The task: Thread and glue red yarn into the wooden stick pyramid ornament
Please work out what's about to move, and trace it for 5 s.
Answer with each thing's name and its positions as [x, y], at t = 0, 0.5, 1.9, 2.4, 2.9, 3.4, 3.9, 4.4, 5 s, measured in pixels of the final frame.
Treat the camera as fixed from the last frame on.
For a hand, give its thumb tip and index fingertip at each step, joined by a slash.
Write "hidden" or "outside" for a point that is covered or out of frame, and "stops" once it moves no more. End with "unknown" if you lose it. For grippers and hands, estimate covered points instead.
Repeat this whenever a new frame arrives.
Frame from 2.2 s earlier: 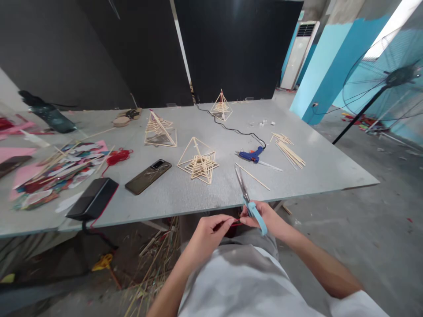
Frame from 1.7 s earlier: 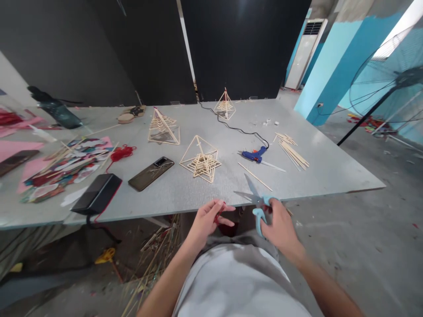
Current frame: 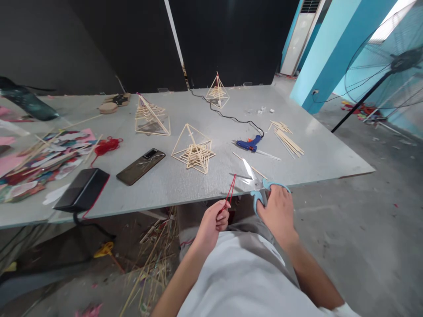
scissors with light blue handles: [258, 185] [247, 184] [246, 194] [248, 185] [247, 184] [241, 191] [221, 213] [237, 197] [248, 191]
short piece of red yarn: [231, 190] [213, 197] [227, 211] [221, 197] [205, 199] [196, 209] [207, 234] [213, 225] [229, 215]
left hand: [227, 201]/[226, 210] [226, 196]/[222, 209] [227, 232]/[211, 243] [226, 209]/[221, 229] [212, 217]/[218, 220] [220, 218]/[222, 225] [240, 259]/[245, 266] unknown
right hand: [261, 197]/[265, 191] [251, 192]/[255, 187] [242, 200]/[249, 198] [246, 191]/[253, 189] [246, 189]/[251, 185] [228, 204]/[236, 202] [221, 238]/[223, 225] [228, 217]/[234, 211] [239, 212]/[243, 203]

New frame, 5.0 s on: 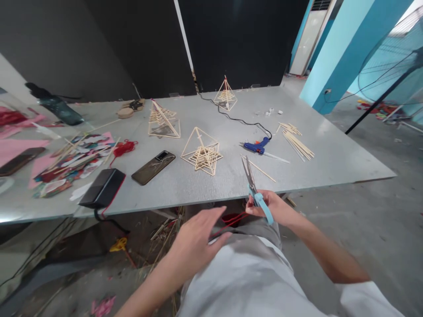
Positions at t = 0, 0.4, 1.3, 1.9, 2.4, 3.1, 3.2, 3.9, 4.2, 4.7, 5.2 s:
scissors with light blue handles: [255, 194] [256, 197] [267, 193] [250, 206] [259, 185] [257, 169] [257, 169] [248, 168] [253, 165] [251, 158] [245, 165]
short piece of red yarn: [235, 217] [244, 217] [222, 211] [217, 206] [228, 188] [227, 173] [228, 173] [244, 180] [240, 179] [227, 169] [235, 175]
left hand: [225, 234]/[223, 209] [245, 221]/[245, 224] [231, 198]/[224, 212] [232, 185]/[225, 199] [220, 197]/[214, 216] [224, 183]/[217, 196] [225, 183]/[218, 196] [252, 195]/[237, 208] [235, 194]/[225, 207] [223, 184]/[213, 193] [243, 203]/[234, 209]
right hand: [246, 215]/[250, 206] [248, 221]/[252, 210] [256, 201]/[268, 202] [250, 216]/[259, 214] [258, 195]/[265, 196] [257, 180]/[262, 177] [257, 180]/[262, 177] [246, 178]/[252, 175] [252, 174]/[258, 169] [252, 166]/[259, 161] [243, 174]/[249, 166]

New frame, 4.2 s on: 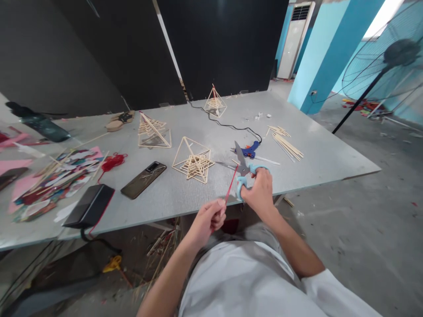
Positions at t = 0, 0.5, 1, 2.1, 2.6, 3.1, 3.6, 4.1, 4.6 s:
scissors with light blue handles: [244, 170] [242, 163] [236, 170] [233, 169] [242, 171] [246, 173] [273, 158] [236, 203] [238, 213]
short piece of red yarn: [230, 186] [217, 176] [226, 181] [226, 183] [228, 191] [228, 195] [198, 215] [200, 220] [202, 218]
left hand: [226, 201]/[217, 215] [214, 192]/[205, 202] [235, 209]/[226, 216] [237, 201]/[226, 211] [231, 211]/[221, 224] [222, 222]/[213, 239] [196, 216]/[188, 229] [187, 221]/[181, 236] [192, 219]/[183, 235]
right hand: [243, 179]/[249, 173] [243, 171]/[249, 166] [235, 179]/[240, 171] [233, 177]/[238, 170] [239, 177]/[245, 170] [245, 176]/[251, 169] [267, 164]/[276, 162] [244, 208]/[246, 204] [247, 220]/[249, 218]

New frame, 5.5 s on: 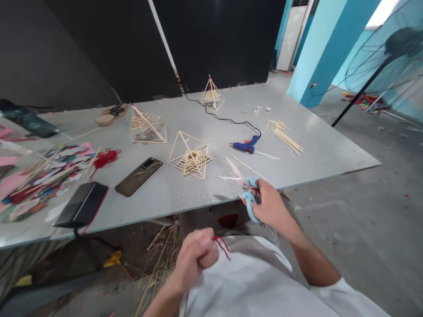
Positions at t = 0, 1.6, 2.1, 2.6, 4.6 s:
scissors with light blue handles: [246, 185] [289, 146] [291, 153] [293, 160] [247, 124]
short piece of red yarn: [222, 246] [269, 167] [272, 165] [275, 164] [226, 169]
right hand: [245, 197]/[252, 193] [267, 161]/[274, 160] unknown

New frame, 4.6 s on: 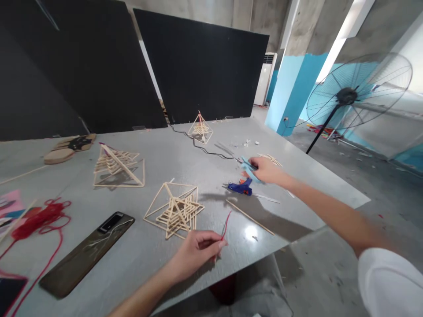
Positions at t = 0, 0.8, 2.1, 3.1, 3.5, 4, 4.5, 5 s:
scissors with light blue handles: [243, 164] [222, 165] [226, 165] stops
short piece of red yarn: [225, 226] [217, 236] [194, 231] [221, 235] [221, 234] [218, 235] [219, 237] [188, 205]
blue hot glue gun: [241, 187] [241, 187] [241, 187] [240, 187] [241, 176] [224, 181] [239, 178] [250, 189]
left hand: [228, 242]/[223, 251] [218, 235]/[217, 247] [179, 254]/[176, 264] [197, 251]/[199, 248] [198, 251]/[201, 248] [195, 248]/[197, 246] [197, 248]/[200, 246] [198, 204]/[195, 206]
right hand: [239, 177]/[247, 173] [225, 164]/[223, 162] [212, 213]/[217, 218] [247, 183]/[237, 183] [248, 175]/[239, 172] [220, 185]/[224, 179] [244, 176]/[238, 172] [257, 171]/[248, 166]

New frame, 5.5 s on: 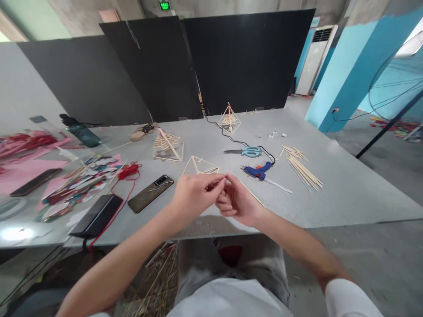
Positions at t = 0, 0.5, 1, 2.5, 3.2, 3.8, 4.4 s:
short piece of red yarn: [215, 183] [215, 179] [214, 194] [208, 149] [200, 154] stops
wooden stick pyramid ornament: [199, 167] [199, 167] [199, 167] [202, 179] stops
left hand: [221, 179]/[225, 180] [212, 193]/[216, 193] [208, 208]/[210, 206] [199, 185]/[191, 174] [198, 183]/[188, 178] stops
right hand: [221, 170]/[214, 189] [214, 166]/[218, 175] [219, 170]/[222, 169] [194, 136]/[192, 135] [189, 147]/[188, 143] [195, 148]/[191, 147] [194, 148]/[190, 147]

